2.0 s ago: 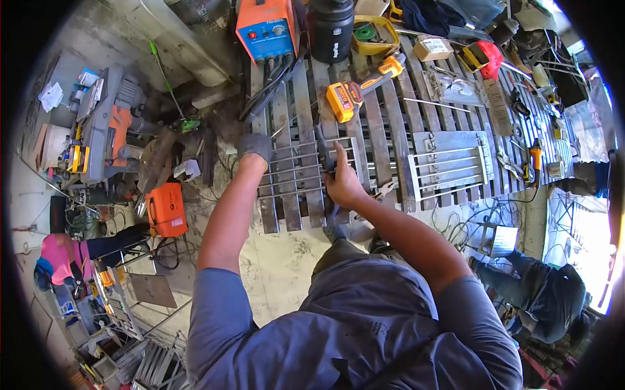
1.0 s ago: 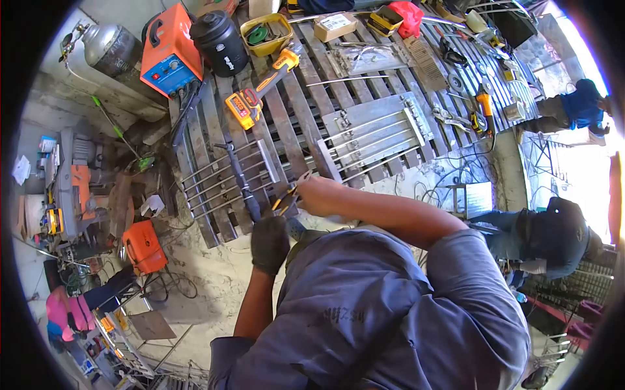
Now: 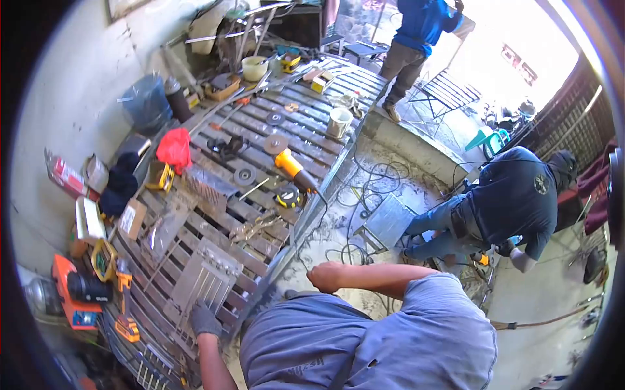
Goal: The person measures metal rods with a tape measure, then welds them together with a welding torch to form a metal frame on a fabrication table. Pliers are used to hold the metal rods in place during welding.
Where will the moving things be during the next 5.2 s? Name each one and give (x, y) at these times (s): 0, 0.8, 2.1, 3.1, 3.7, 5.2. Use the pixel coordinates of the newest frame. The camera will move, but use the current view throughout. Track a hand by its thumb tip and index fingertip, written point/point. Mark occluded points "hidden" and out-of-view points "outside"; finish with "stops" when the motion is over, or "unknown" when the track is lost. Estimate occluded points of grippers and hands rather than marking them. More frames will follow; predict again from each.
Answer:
metal frame of parallel rods: (207, 295) (205, 276) (204, 292) (209, 292) stops
left hand: (217, 319)/(198, 303) (185, 285)/(187, 281) (184, 329)/(172, 319) (195, 336)/(171, 315) (202, 338)/(170, 314) (204, 317)/(182, 293)
right hand: (320, 286)/(319, 282) (214, 296)/(194, 291) (212, 298)/(192, 290) (224, 301)/(201, 291) (222, 303)/(200, 292) (206, 294)/(206, 293)

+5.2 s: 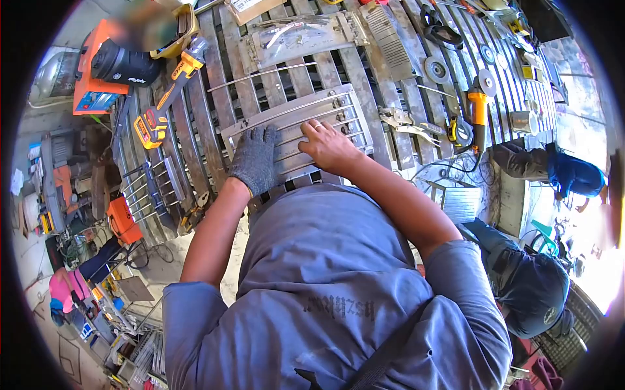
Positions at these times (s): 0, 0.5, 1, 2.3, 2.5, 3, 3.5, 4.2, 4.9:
left hand: (281, 175)/(273, 129) (282, 170)/(274, 128) (290, 173)/(273, 128) (297, 167)/(282, 125) (303, 160)/(293, 129) (325, 184)/(327, 173) (347, 120)/(308, 60) (320, 140)/(290, 102) (369, 167)/(335, 111)
right hand: (309, 152)/(307, 149) (315, 167)/(308, 150) (312, 158)/(304, 145) (308, 166)/(291, 122) (309, 165)/(290, 123) (362, 188)/(357, 189) (400, 147)/(396, 142) stops

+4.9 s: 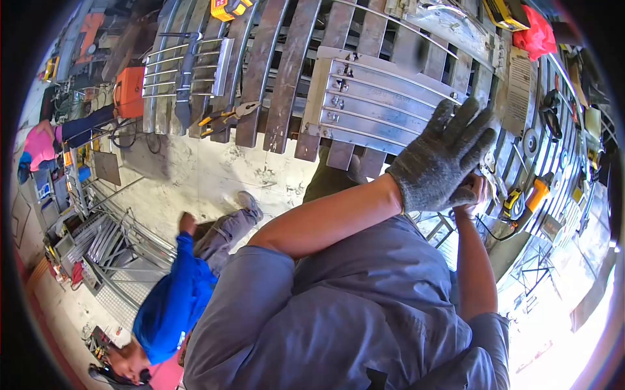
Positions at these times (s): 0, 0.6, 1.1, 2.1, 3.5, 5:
left hand: (473, 199)/(488, 131) (431, 123)/(416, 70) (430, 129)/(417, 74) (400, 165)/(419, 134) (249, 234)/(244, 223) (66, 173)/(64, 168)
right hand: (468, 183)/(469, 175) (473, 185)/(470, 177) (473, 185)/(470, 177) (469, 182)/(471, 176) (465, 175)/(471, 170) (158, 144)/(165, 143)

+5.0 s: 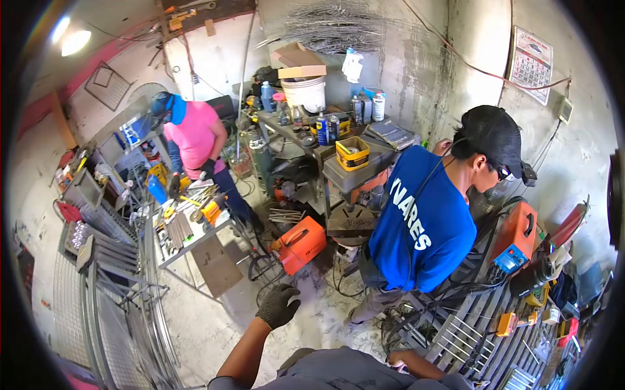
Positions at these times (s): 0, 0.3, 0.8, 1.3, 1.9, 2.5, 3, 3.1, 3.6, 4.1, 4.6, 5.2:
left hand: (299, 303)/(299, 292) (322, 221)/(321, 199) (349, 161)/(354, 149) (347, 167)/(369, 152) (397, 314)/(412, 300) outside unknown
right hand: (386, 366)/(381, 365) (385, 361)/(382, 358) (335, 359)/(335, 355) (323, 359)/(330, 360) outside unknown

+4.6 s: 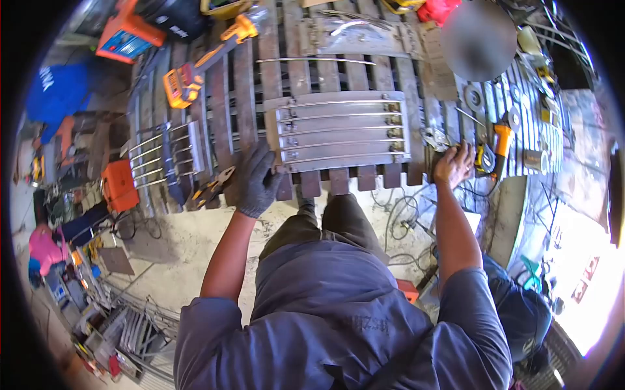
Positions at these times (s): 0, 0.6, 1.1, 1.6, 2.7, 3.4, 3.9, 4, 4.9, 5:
left hand: (282, 170)/(273, 153) (340, 166)/(343, 103) (343, 165)/(350, 105) (340, 163)/(345, 110) (364, 158)/(357, 124) (390, 139)/(365, 81) (376, 138)/(354, 96) (383, 143)/(363, 104) (373, 162)/(370, 124) (371, 162)/(371, 123)

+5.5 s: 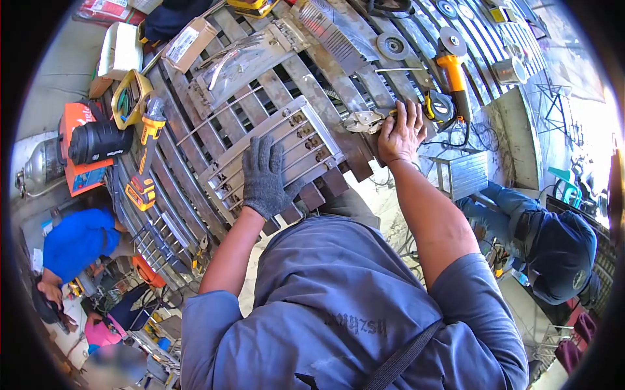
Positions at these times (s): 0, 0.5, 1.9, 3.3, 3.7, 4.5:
left hand: (301, 180)/(278, 143) (287, 188)/(272, 149) (284, 159)/(235, 130) (315, 187)/(291, 154) stops

